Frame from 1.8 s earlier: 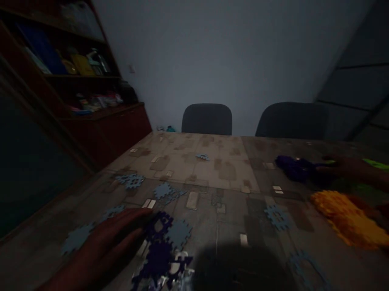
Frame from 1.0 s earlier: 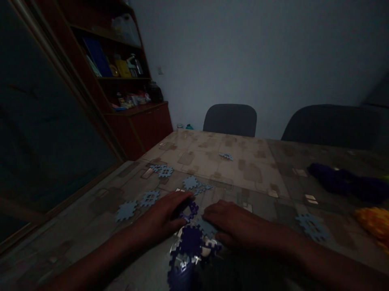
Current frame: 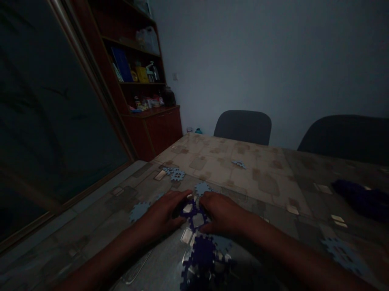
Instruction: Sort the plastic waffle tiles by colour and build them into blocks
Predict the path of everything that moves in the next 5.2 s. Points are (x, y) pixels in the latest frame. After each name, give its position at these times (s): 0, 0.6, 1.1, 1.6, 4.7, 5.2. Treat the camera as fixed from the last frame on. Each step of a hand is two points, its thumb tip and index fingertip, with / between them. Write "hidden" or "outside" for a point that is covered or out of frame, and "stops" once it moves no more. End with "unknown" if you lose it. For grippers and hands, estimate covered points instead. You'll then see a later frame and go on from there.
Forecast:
purple square waffle tile with hole: (198, 220) (223, 211) (223, 208) (198, 210) (374, 196) hidden
purple square waffle tile with hole: (187, 209) (195, 206) (196, 210) (197, 212) (373, 198) hidden
left hand: (185, 217)/(192, 192) (185, 205)/(198, 191) (192, 221)/(199, 193) (182, 202)/(185, 184) unknown
right hand: (201, 232)/(201, 212) (230, 221)/(227, 206) (231, 218)/(226, 202) (203, 224)/(201, 203) (383, 213)/(352, 188) (386, 200)/(362, 183)

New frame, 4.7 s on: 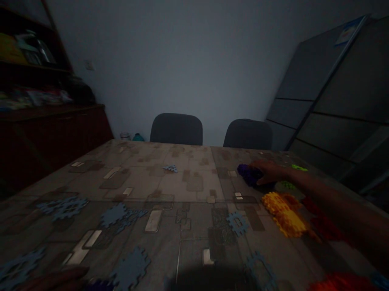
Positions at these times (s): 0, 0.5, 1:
right hand: (257, 182)/(245, 169) (257, 174)/(249, 165) unknown

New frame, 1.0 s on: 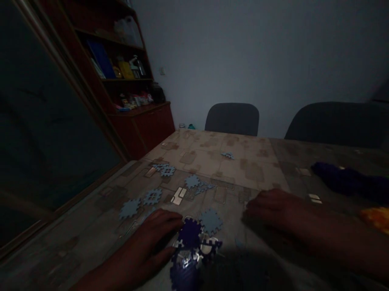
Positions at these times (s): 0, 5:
large purple waffle tile: (185, 271) (332, 172)

